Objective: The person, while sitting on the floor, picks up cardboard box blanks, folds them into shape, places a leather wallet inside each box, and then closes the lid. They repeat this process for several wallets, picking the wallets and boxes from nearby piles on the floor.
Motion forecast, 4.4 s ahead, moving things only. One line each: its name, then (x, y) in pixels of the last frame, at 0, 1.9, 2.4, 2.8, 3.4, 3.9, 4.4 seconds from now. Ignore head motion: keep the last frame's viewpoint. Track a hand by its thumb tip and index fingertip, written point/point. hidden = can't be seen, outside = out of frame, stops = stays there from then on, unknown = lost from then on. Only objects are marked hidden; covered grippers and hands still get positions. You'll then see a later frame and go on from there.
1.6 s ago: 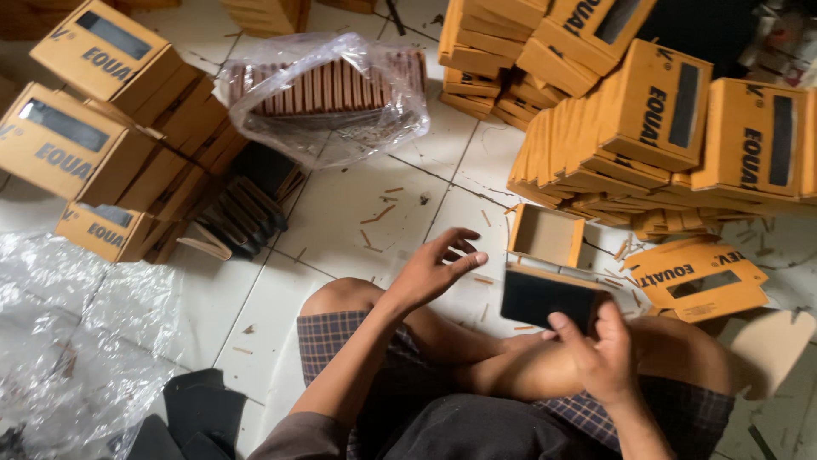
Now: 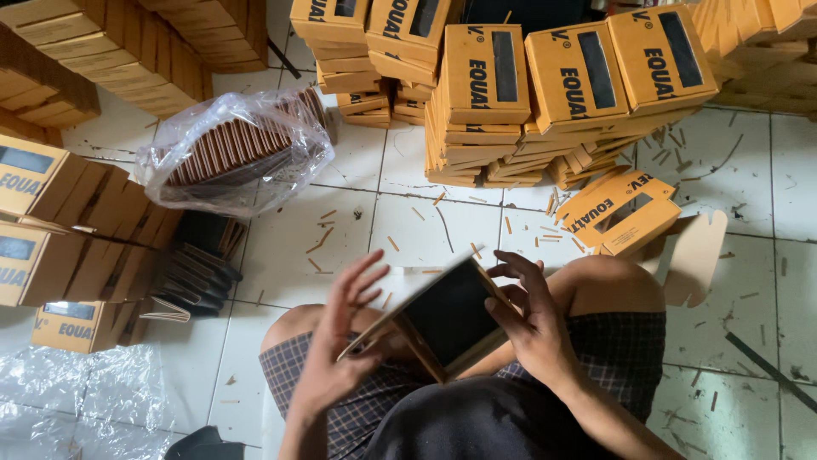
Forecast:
orange window box: (434, 322) (364, 411) (381, 369) (377, 404) (436, 418) (427, 430) (414, 429)
left hand: (385, 360)/(374, 267) (365, 428)/(369, 423) (368, 411)/(365, 386) (363, 448)/(353, 366) (355, 424)/(371, 405) (368, 408)/(363, 396) (355, 440)/(358, 403)

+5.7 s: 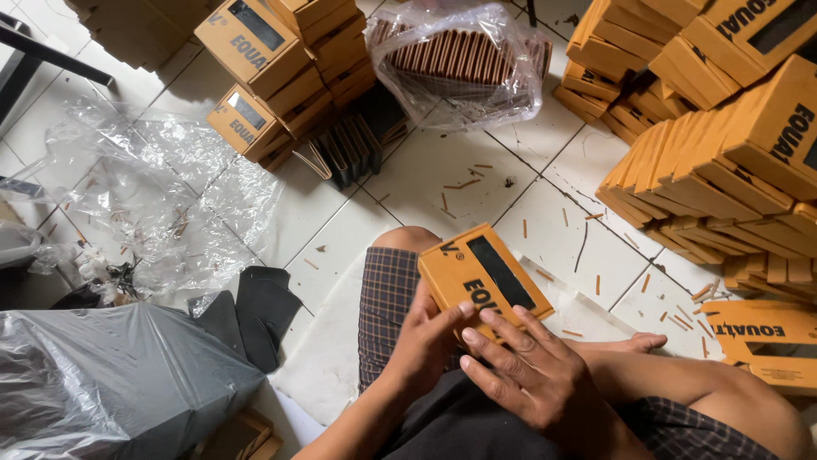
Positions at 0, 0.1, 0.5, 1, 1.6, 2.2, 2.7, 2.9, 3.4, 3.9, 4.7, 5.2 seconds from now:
orange window box: (484, 281) (432, 249) (206, 134) (240, 116) stops
black leather wallet: (499, 272) (445, 247) (215, 127) hidden hidden hidden hidden hidden hidden hidden hidden hidden
orange window box: hidden hidden hidden hidden outside (780, 373) (689, 329) (586, 302) (549, 287) (545, 271) (566, 254) (568, 258)
left hand: (463, 309)/(455, 275) (401, 276)/(385, 253) (200, 161)/(180, 160) (278, 192)/(249, 173) (416, 247)/(415, 234) (420, 241)/(415, 230) (432, 240)/(430, 226) (489, 267)/(489, 232) (520, 281)/(536, 276) (468, 117)/(488, 109) (488, 101)/(488, 42) (492, 93)/(490, 86)
right hand: (496, 386)/(472, 370) (514, 374)/(477, 357) (666, 346)/(635, 337) (730, 368)/(718, 355) outside unknown

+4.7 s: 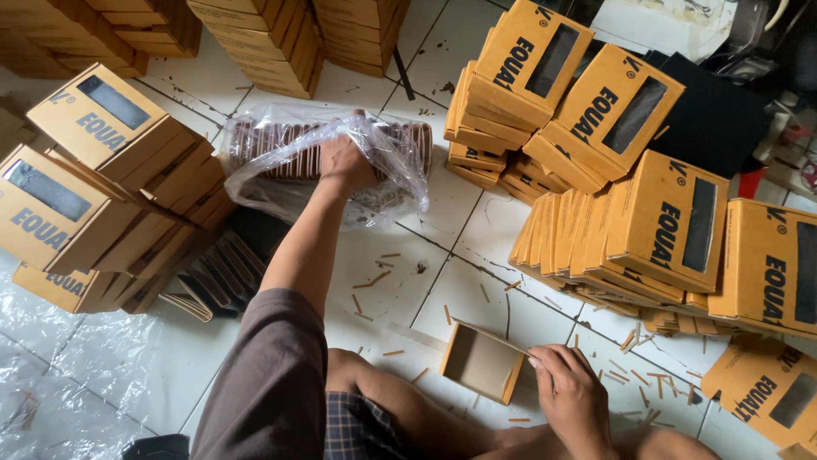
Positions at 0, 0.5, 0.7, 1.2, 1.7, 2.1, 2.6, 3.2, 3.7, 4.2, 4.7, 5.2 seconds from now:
orange window box: (484, 362) (486, 365) (484, 363) (486, 361) (486, 363) (487, 359) (486, 364) (500, 367) stops
brown leather wallet: hidden hidden hidden hidden hidden hidden hidden (344, 293) (509, 421) (484, 452) (497, 420) (493, 405)
left hand: (378, 184)/(363, 126) (380, 174)/(377, 168) (369, 148)/(359, 153) (376, 131)/(380, 140) (368, 133)/(371, 144) (375, 136)/(372, 149) (384, 153)/(382, 157) (325, 315)/(314, 285) outside/(486, 380) (470, 440)/(506, 404) (483, 404)/(500, 398) (485, 394)/(492, 390)
right hand: (541, 369)/(531, 359) (541, 370)/(532, 363) (538, 367)/(530, 361) (537, 367)/(531, 362) (538, 369)/(529, 361) (534, 366)/(527, 359) (533, 372)/(522, 360) (544, 368)/(559, 332) (526, 438)/(527, 387) outside (502, 446)/(512, 397) outside/(532, 393)

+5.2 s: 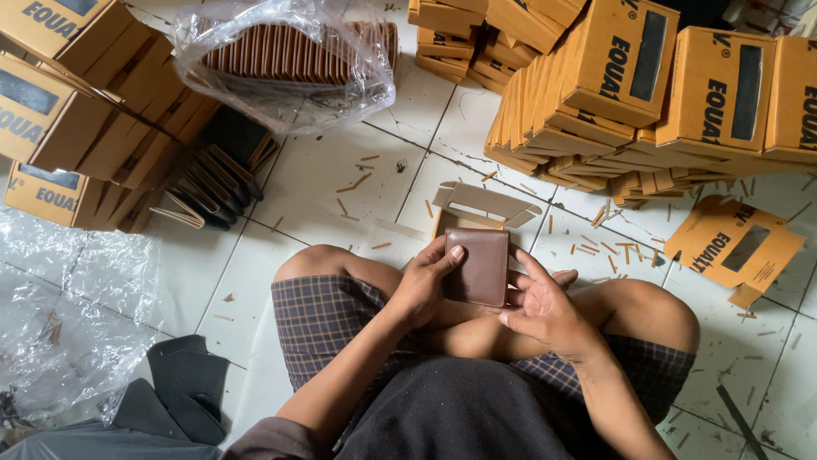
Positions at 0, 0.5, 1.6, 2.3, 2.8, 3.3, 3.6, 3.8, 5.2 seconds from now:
orange window box: (475, 220) (470, 232) (474, 283) (469, 393) (476, 396) (473, 379) (479, 370) (473, 382) (475, 373)
brown leather wallet: (475, 267) (496, 266) (474, 294) (465, 391) (473, 415) hidden hidden hidden hidden
left hand: (465, 254)/(472, 252) (449, 226)/(426, 209) (419, 265)/(436, 252) (395, 371)/(424, 311) (420, 385)/(436, 356) (425, 406)/(430, 365) (439, 396)/(435, 337) (436, 412)/(433, 340) (421, 339)/(415, 333)
right hand: (499, 327)/(510, 256) (522, 276)/(531, 263) (502, 314)/(519, 327) (552, 388)/(528, 334) (526, 391)/(523, 369) (511, 406)/(502, 362) (529, 388)/(537, 303) (522, 400)/(530, 330) (541, 341)/(539, 325)

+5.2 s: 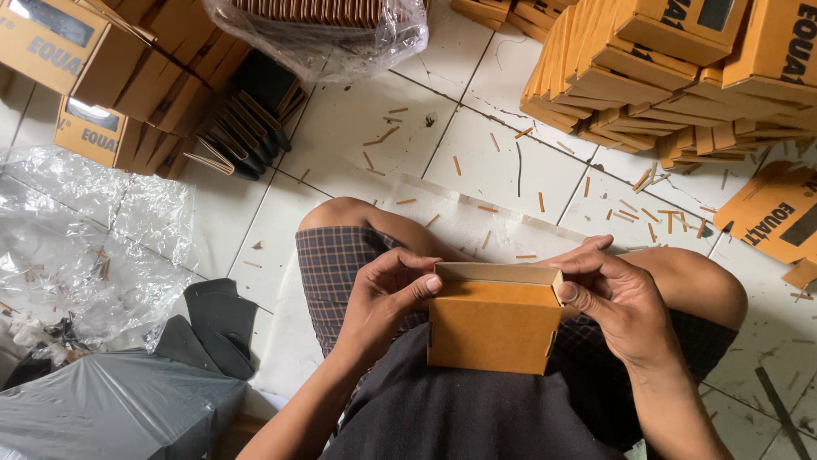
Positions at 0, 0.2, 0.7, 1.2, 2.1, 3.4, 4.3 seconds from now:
orange window box: (493, 322) (493, 319) (494, 323) (482, 344) (192, 248) (118, 256) hidden
brown leather wallet: hidden hidden hidden hidden (210, 225) (130, 243) hidden
left hand: (440, 286)/(434, 281) (438, 276)/(432, 277) (435, 302)/(436, 291) (443, 335)/(435, 327) (219, 269)/(205, 267) (146, 281)/(142, 292) (392, 223)/(390, 206)
right hand: (566, 297)/(565, 282) (563, 292)/(561, 276) (566, 311)/(560, 290) (560, 346)/(563, 334) (445, 300)/(422, 293) (656, 246)/(649, 238) (658, 253)/(654, 246)

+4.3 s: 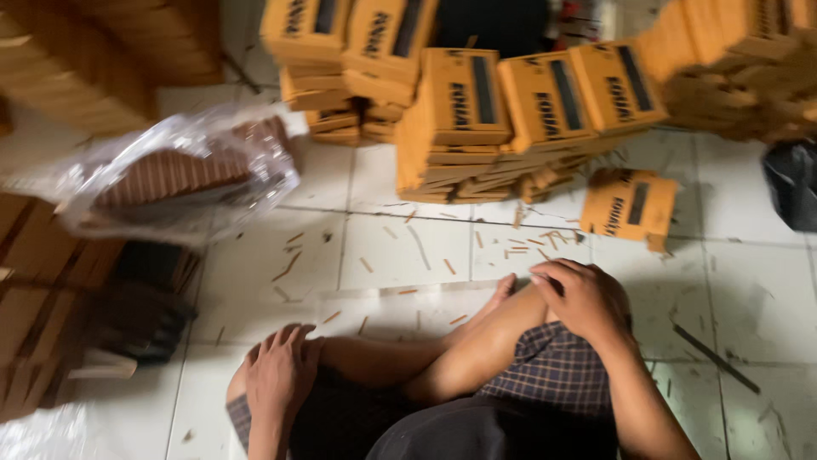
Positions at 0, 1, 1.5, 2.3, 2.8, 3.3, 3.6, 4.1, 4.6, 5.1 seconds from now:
orange window box: (628, 207) (667, 215) (526, 330) (406, 275) (398, 274) (400, 273) (392, 263) (398, 276) (394, 276) (385, 347)
black leather wallet: hidden hidden hidden hidden (129, 308) (226, 304) (401, 296) (405, 280) (402, 281) (390, 357)
right hand: (540, 284)/(534, 278) (686, 233)/(697, 216) (545, 318)/(541, 305) (438, 288)/(443, 289) (426, 301)/(435, 286) (430, 297)/(437, 289) (428, 276)/(416, 276) (429, 293)/(432, 258) (402, 312)/(389, 307) (441, 340)/(473, 284)

